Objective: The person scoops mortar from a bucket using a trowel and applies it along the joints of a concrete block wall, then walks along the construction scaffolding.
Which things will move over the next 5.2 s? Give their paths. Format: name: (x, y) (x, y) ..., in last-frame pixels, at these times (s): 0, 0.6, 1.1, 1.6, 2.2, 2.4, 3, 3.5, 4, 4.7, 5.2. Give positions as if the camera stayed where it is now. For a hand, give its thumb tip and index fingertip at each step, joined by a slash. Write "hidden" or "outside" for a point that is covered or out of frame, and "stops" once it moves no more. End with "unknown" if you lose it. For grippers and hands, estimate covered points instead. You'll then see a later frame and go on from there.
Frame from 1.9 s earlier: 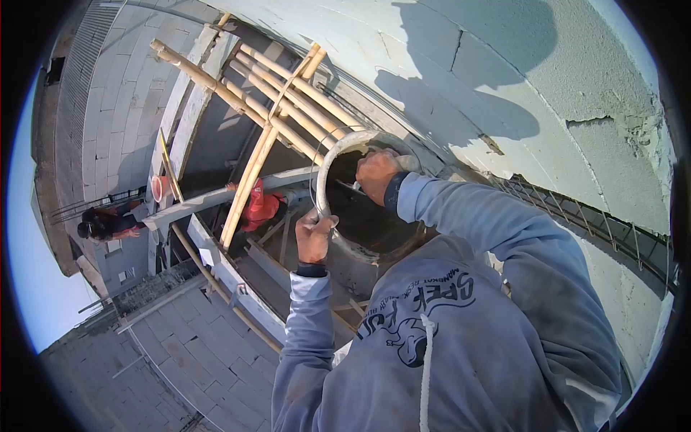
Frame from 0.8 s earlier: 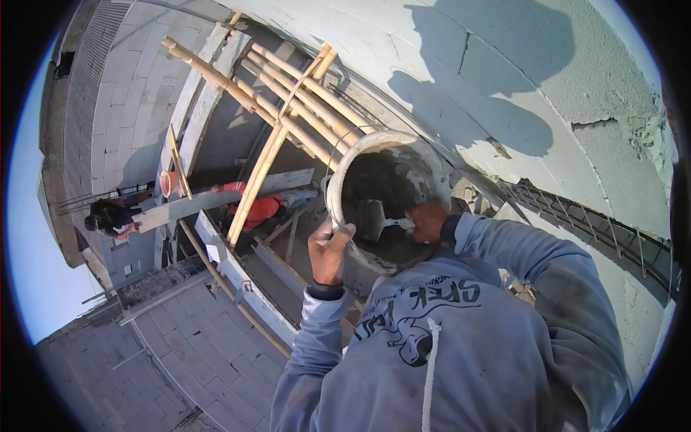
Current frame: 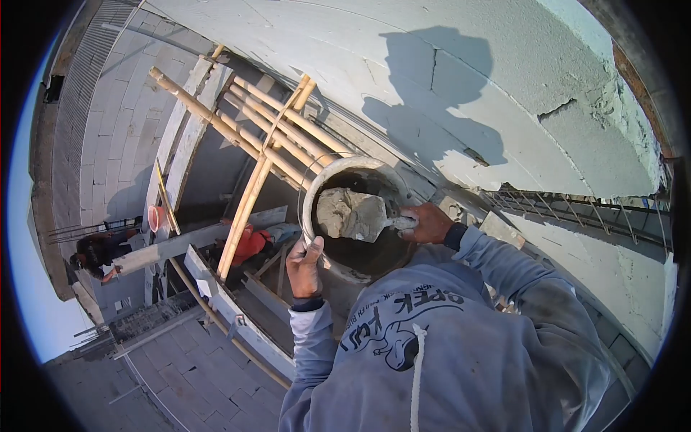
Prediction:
white mortar bucket: (358, 219) (360, 226) (389, 224) (379, 215) (388, 227) (385, 225) (397, 215) (394, 221) (393, 224) (395, 222) (393, 211)
metal trowel with wooden handle: (370, 218) (456, 189) (472, 168) (473, 161) (467, 188) (474, 177) (487, 180) (487, 182) (495, 178) (469, 191) (429, 209)
left hand: (318, 240)/(321, 239) (335, 246)/(335, 242) (367, 243)/(360, 242) (362, 237)/(352, 233) (369, 244)/(360, 242) (370, 244)/(363, 245) (380, 234)/(374, 239) (379, 237)/(372, 239) (378, 241)/(370, 242) (376, 235)/(372, 242) (374, 227)/(374, 228)
right hand: (404, 237)/(404, 220) (465, 208)/(471, 200) (466, 190)/(469, 195) (467, 180)/(472, 188) (466, 208)/(473, 211) (469, 199)/(478, 199) (483, 201)/(491, 200) (484, 208)/(491, 214) (490, 197)/(497, 202) (474, 223)/(485, 216) (460, 226)/(459, 210)

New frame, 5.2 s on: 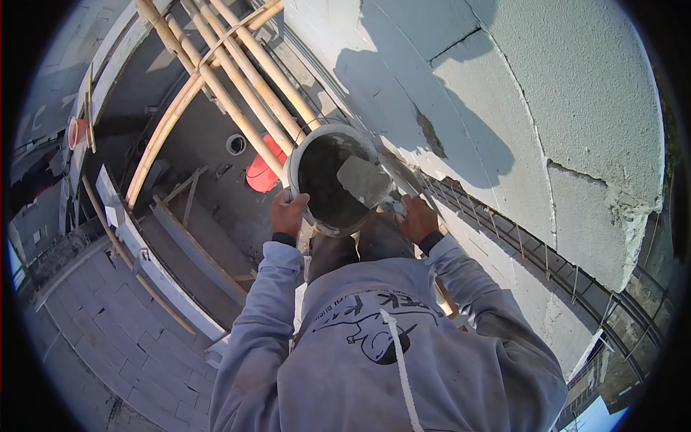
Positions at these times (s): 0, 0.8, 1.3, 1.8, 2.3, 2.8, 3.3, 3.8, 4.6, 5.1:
white mortar bucket: (333, 180) (360, 202) (336, 208) (306, 182) (273, 175) (273, 165) (300, 162) (298, 185) (302, 189) (322, 200)
metal trowel with wooden handle: (373, 187) (359, 197) (320, 217) (337, 185) (402, 160) (423, 126) (432, 146) (423, 139) (416, 177) (437, 167)
left hand: (305, 195)/(305, 194) (338, 201)/(324, 203) (306, 208)/(299, 213) (259, 193)/(262, 175) (229, 190)/(232, 181) (233, 185)/(233, 173) (263, 182)/(261, 173) (264, 201)/(258, 194) (267, 208)/(262, 212) (295, 215)/(287, 219)
right hand: (402, 216)/(406, 199) (377, 199)/(383, 191) (342, 240)/(343, 227) (362, 231)/(362, 206) (391, 195)/(395, 198) (409, 137)/(408, 145) (412, 176)/(415, 183) (420, 170)/(427, 172) (414, 204)/(425, 198) (428, 195)/(438, 190)

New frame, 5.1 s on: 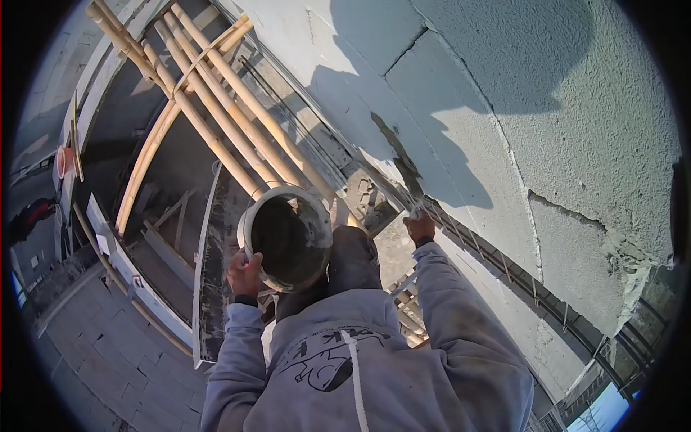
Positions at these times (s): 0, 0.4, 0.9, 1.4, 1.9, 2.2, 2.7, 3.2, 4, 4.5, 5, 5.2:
white mortar bucket: (286, 238) (305, 230) (309, 240) (307, 237) (308, 238) (306, 240) (297, 234) (268, 256) (259, 258) (271, 253) stops
metal trowel with wooden handle: (413, 188) (415, 193) (407, 191) (398, 198) (413, 189) (417, 201) (390, 223) (370, 221) (417, 181) (409, 194) (422, 194) (412, 192)
left hand: (258, 256)/(253, 259) (277, 252)/(269, 249) (282, 258)/(273, 256) (281, 258)/(273, 259) (285, 260)/(277, 264) (284, 258)/(277, 263) (281, 256)/(282, 261) (258, 279)/(261, 286) (249, 280)/(252, 282) (256, 276)/(257, 274) stops
right hand: (405, 219)/(416, 212) (397, 218)/(410, 212) (385, 216)/(398, 218) (390, 231)/(406, 225) (395, 216)/(412, 210) (397, 230)/(411, 230) (400, 259)/(414, 243) (379, 258)/(397, 240) (416, 206)/(433, 214) (394, 225)/(417, 218) (404, 228)/(427, 224) (401, 227)/(421, 218)

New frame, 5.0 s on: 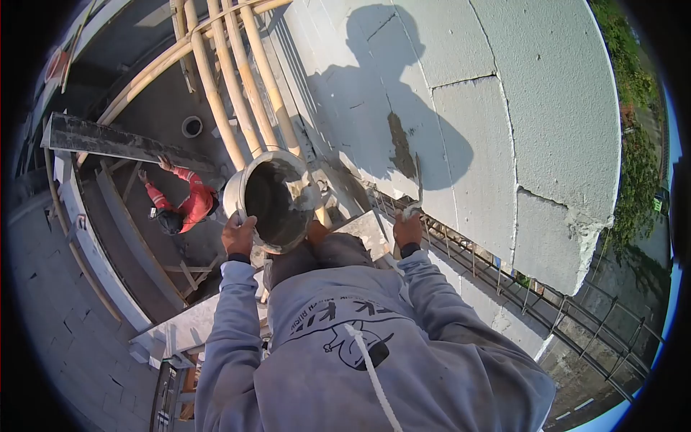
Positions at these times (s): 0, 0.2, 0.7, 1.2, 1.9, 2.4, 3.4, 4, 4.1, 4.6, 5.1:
white mortar bucket: (271, 202) (276, 203) (268, 207) (226, 214) (154, 173) (128, 185) (131, 250) (136, 267) (131, 276) (130, 263) (123, 224)
metal trowel with wooden handle: (418, 188) (408, 185) (413, 183) (340, 136) (148, 147) (131, 200) (123, 230) (132, 243) (142, 259) (138, 226) (122, 199)
left hand: (252, 217)/(246, 219) (254, 220)/(249, 223) (242, 228)/(239, 232) (204, 234)/(204, 227) (145, 219)/(143, 208) (128, 236)/(135, 236) (137, 293)/(130, 279) (146, 306)/(147, 295) (142, 304)/(146, 298) (136, 294)/(138, 285) (125, 256)/(129, 254)
right hand: (397, 212)/(414, 214) (393, 211)/(409, 209) (389, 203)/(402, 203) (351, 183)/(370, 169) (155, 165)/(170, 161) (157, 206)/(162, 199) (151, 235)/(145, 220) (161, 256)/(155, 237) (170, 268)/(165, 256) (168, 231)/(157, 220) (149, 200)/(142, 188)

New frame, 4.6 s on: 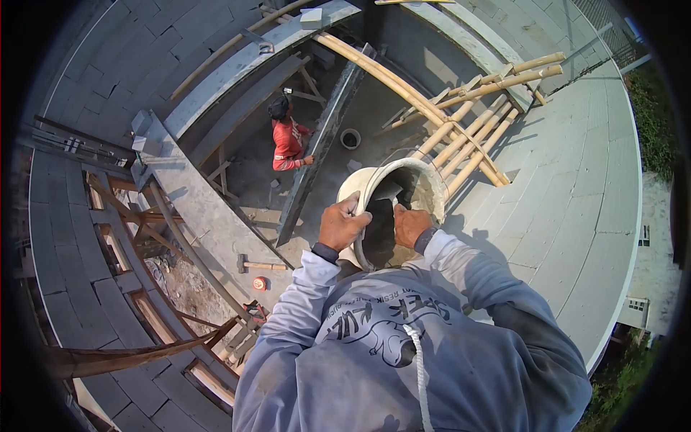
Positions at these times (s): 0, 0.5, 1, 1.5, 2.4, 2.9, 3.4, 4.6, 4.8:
white mortar bucket: (393, 212) (417, 202) (426, 193) (426, 190) (442, 189) (444, 182) (447, 184) (345, 211) (320, 232)
metal trowel with wooden handle: (390, 195) (413, 184) (423, 171) (425, 193) (438, 174) (441, 176) (435, 191) (364, 193) (334, 207)
left hand: (367, 216)/(359, 209) (397, 206)/(387, 201) (406, 197)/(394, 192) (407, 195)/(389, 179) (420, 198)/(410, 195) (420, 191)/(409, 185) (435, 182)/(423, 181) (352, 219)/(337, 228) (304, 244)/(299, 248)
right hand: (398, 227)/(400, 214) (422, 213)/(427, 205) (432, 207)/(438, 198) (434, 227)/(440, 216) (443, 207)/(446, 201) (455, 205)/(456, 198) (457, 194)/(459, 192) (387, 216)/(386, 204) (373, 231)/(369, 217)

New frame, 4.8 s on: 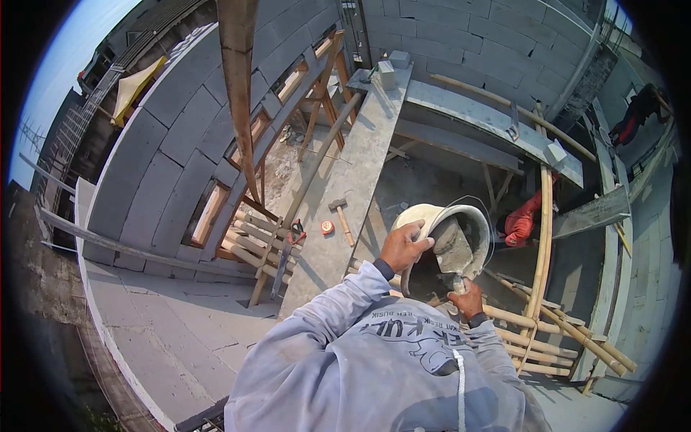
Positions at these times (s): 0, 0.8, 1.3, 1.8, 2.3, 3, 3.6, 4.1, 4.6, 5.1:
white mortar bucket: (443, 248) (339, 245) (347, 221) (385, 163) (366, 108) (349, 42) (373, 18) (381, 15) (387, 19) (396, 18)
metal trowel with wooden handle: (453, 254) (427, 228) (463, 203) (480, 178) (450, 114) (423, 31) (420, 11) (418, 17) (415, 27) (415, 15)
left hand: (430, 241)/(420, 239) (309, 253)/(308, 251) (315, 229)/(312, 229) (346, 161)/(345, 166) (340, 100)/(339, 101) (330, 39)/(330, 40) (357, 15)/(358, 16) (367, 13)/(365, 15) (377, 14)/(376, 16) (390, 15)/(389, 16)
right hand: (450, 294)/(458, 286) (421, 261)/(432, 250) (456, 234)/(465, 225) (471, 206)/(484, 203) (437, 125)/(445, 122) (409, 40)/(413, 43) (411, 16)/(417, 19) (414, 21)/(418, 25) (415, 29)/(418, 33) (416, 17)/(418, 20)

